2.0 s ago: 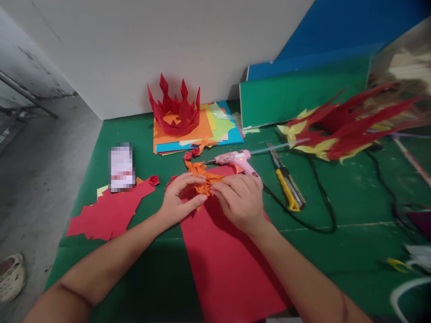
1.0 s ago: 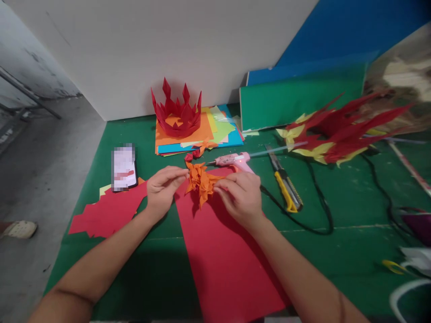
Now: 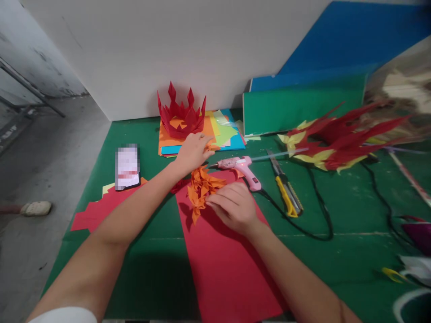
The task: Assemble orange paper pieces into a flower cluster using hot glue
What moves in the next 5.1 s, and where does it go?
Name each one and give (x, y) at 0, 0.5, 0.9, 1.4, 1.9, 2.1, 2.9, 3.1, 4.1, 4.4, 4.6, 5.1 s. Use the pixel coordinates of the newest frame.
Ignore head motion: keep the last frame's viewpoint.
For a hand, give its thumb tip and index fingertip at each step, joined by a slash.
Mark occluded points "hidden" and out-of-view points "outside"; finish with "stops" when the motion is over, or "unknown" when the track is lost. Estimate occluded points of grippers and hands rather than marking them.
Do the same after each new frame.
orange folded paper flower: (210, 147) (203, 131) (202, 183) (210, 188) (206, 192) (206, 193) (205, 194) stops
left hand: (211, 152)/(213, 140) (202, 141)/(200, 136) (189, 194)/(191, 195) (206, 192)/(203, 191) (204, 199)/(200, 191) (205, 199)/(199, 191) (206, 199)/(202, 191) (205, 199)/(203, 192) (200, 198)/(202, 196) (201, 199)/(204, 199) (202, 197)/(204, 197) (196, 194)/(198, 194)
right hand: (209, 201)/(209, 201) (211, 199)/(209, 200) (216, 189)/(214, 168) (222, 192)/(222, 173) (215, 192)/(215, 191) (214, 192)/(214, 194) (213, 200)/(209, 193) (212, 195)/(209, 194) (210, 195)/(207, 198) (210, 196)/(207, 197) (211, 196)/(207, 197) (234, 176)/(235, 166)

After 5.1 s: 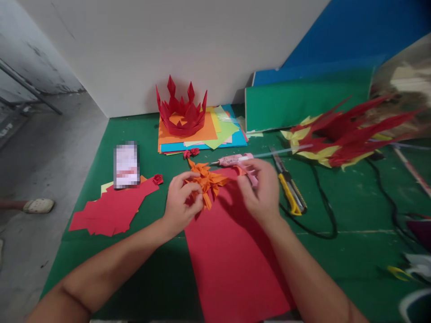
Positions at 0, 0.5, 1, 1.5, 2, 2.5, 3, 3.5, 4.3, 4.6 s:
pink hot glue gun: (242, 161) (241, 163) (248, 160) (238, 168) (239, 167) (244, 165) (252, 152) (238, 161) stops
left hand: (198, 193)/(201, 193) (195, 195)/(199, 193) (200, 189)/(189, 185) (200, 189)/(195, 179) (198, 189)/(195, 179) (198, 189)/(195, 181) (200, 195)/(197, 186) (203, 197)/(198, 187) (202, 201)/(205, 194) (202, 205)/(202, 193)
right hand: (239, 175)/(239, 164) (249, 170)/(249, 165) (236, 173)/(251, 163) (232, 177)/(245, 173) (235, 176)/(245, 172) (238, 175)/(247, 172) (245, 169)/(255, 156) (238, 173)/(245, 163) (211, 199)/(206, 189) (212, 199)/(208, 194)

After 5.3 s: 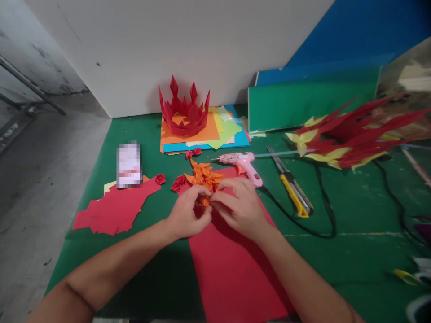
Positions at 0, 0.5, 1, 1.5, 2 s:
left hand: (208, 207)/(210, 196) (211, 200)/(212, 196) (206, 198)/(206, 194) (210, 200)/(209, 195) (215, 205)/(211, 197)
right hand: (215, 197)/(213, 201) (215, 193)/(216, 195) (217, 192)/(214, 192) (216, 195)/(216, 195) (220, 199)/(216, 204)

